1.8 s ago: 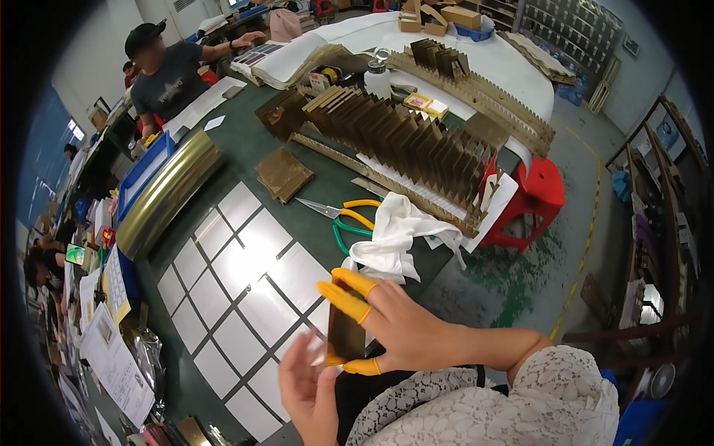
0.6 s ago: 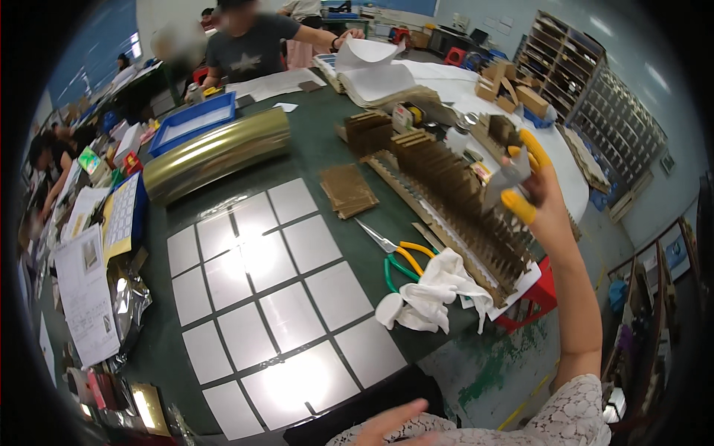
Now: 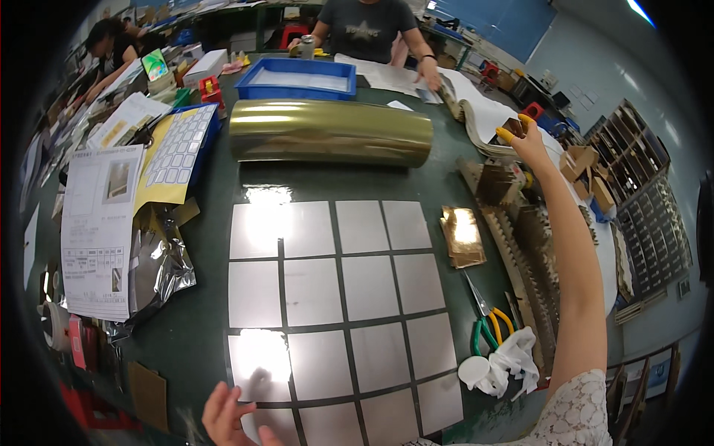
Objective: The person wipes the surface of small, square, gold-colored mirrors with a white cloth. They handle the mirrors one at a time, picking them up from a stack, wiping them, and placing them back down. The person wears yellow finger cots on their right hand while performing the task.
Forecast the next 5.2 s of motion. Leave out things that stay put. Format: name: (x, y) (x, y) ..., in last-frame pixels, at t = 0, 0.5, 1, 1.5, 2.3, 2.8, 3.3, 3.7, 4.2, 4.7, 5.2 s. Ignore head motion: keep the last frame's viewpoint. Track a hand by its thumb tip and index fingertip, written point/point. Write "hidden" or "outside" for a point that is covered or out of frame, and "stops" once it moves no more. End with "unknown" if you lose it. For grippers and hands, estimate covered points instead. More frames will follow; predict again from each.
small gold square mirror: (513, 129) (484, 144) hidden hidden hidden hidden hidden hidden hidden hidden hidden
small gold square mirror: hidden hidden hidden (586, 247) (588, 333) (434, 410) (410, 424) (415, 421) (409, 418) (406, 416) (407, 411)
left hand: (265, 426)/(230, 397) (253, 409)/(216, 380) (277, 416)/(227, 386) (380, 382)/(340, 348) (515, 406)/(529, 370) (386, 437)/(397, 409) (354, 442)/(372, 418) (365, 440)/(381, 416) (359, 433)/(377, 413) stops
right hand: (497, 129)/(518, 116) (472, 148)/(496, 133) (575, 154)/(595, 142) (579, 252)/(604, 242) (569, 364)/(606, 291) (476, 438)/(497, 372) (472, 423)/(476, 380) (471, 419)/(476, 380) (465, 418)/(465, 383) (463, 415)/(460, 378) (459, 407)/(457, 370)

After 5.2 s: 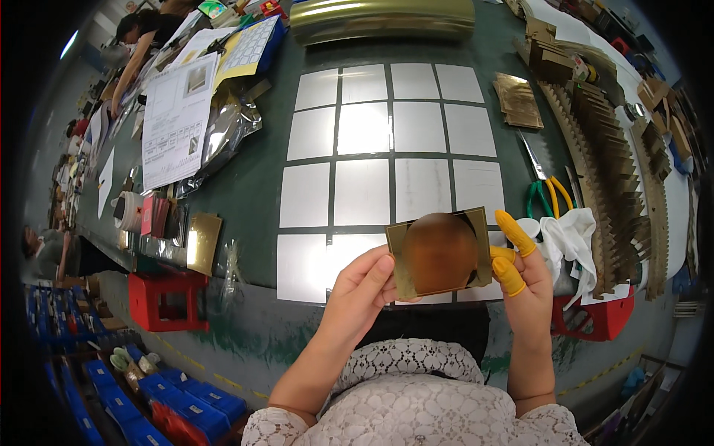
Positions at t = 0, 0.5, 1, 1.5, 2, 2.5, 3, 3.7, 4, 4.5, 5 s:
small gold square mirror: (440, 253) (439, 258) (458, 239) (459, 242) (452, 252) (254, 173) (248, 177) stops
left hand: (382, 257)/(408, 246) (381, 259)/(407, 247) (387, 259)/(411, 267) (407, 274)/(414, 275) (401, 277)/(416, 273) (251, 207)/(255, 201) (235, 215)/(235, 202) (165, 234)/(182, 234) (238, 209)/(248, 212) (275, 165)/(276, 170) (322, 148)/(315, 136)
right hand: (497, 265)/(500, 220) (495, 269)/(498, 222) (509, 258)/(522, 214) (509, 263)/(524, 218) (501, 264)/(515, 221) (518, 258)/(523, 219) (514, 254)/(517, 216) (537, 270)/(539, 237) (599, 239)/(620, 197) (663, 182)/(685, 185) (648, 174)/(669, 177)

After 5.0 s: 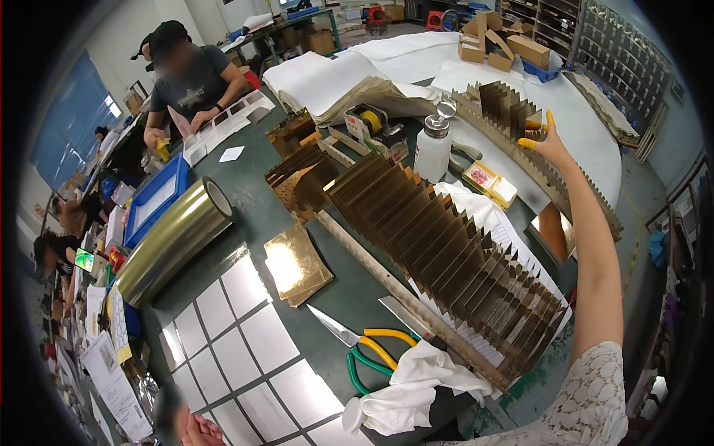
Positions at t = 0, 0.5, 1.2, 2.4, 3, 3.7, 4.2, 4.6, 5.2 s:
small gold square mirror: (533, 126) (511, 253) outside outside outside outside outside outside outside
left hand: (190, 416)/(184, 406) (314, 433)/(314, 422) outside outside/(274, 445) outside/(277, 445) outside/(275, 445) outside outside outside
right hand: (520, 140)/(546, 111) (493, 309)/(529, 163) outside/(327, 444) outside/(335, 443) outside/(341, 436) outside/(334, 430) outside/(334, 425) outside/(346, 424) outside/(355, 426)

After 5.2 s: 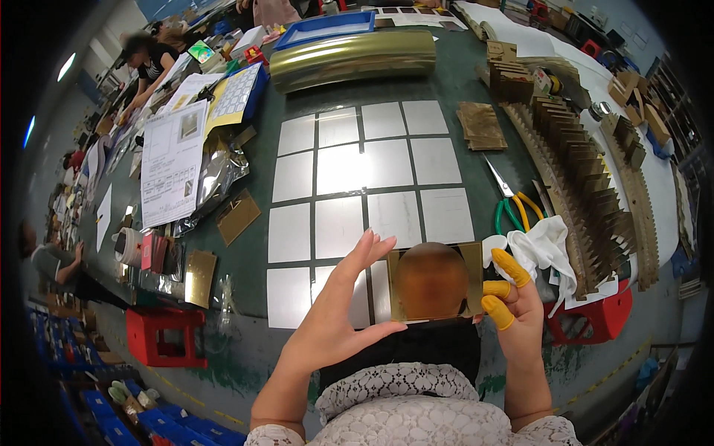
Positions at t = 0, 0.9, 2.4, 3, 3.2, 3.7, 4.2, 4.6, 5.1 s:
small gold square mirror: (436, 282) (510, 65) hidden hidden hidden hidden hidden hidden hidden
small gold square mirror: hidden hidden hidden (636, 170) (633, 159) (651, 162) (504, 273) (456, 287) (446, 294)
left hand: (404, 328)/(371, 229) (491, 91)/(505, 45) (451, 136)/(482, 96) (227, 165)/(206, 144) (213, 186)/(180, 172) (265, 198)/(252, 168) (479, 312)/(487, 266) (399, 275)/(420, 265) (388, 281)/(408, 274)
right hand: (485, 301)/(496, 256) (524, 280)/(536, 263) (558, 305)/(580, 287) (621, 167)/(649, 165) (621, 158)/(644, 156) (638, 161)/(663, 145) (486, 321)/(532, 233) (504, 294)/(511, 253) (500, 294)/(504, 258)

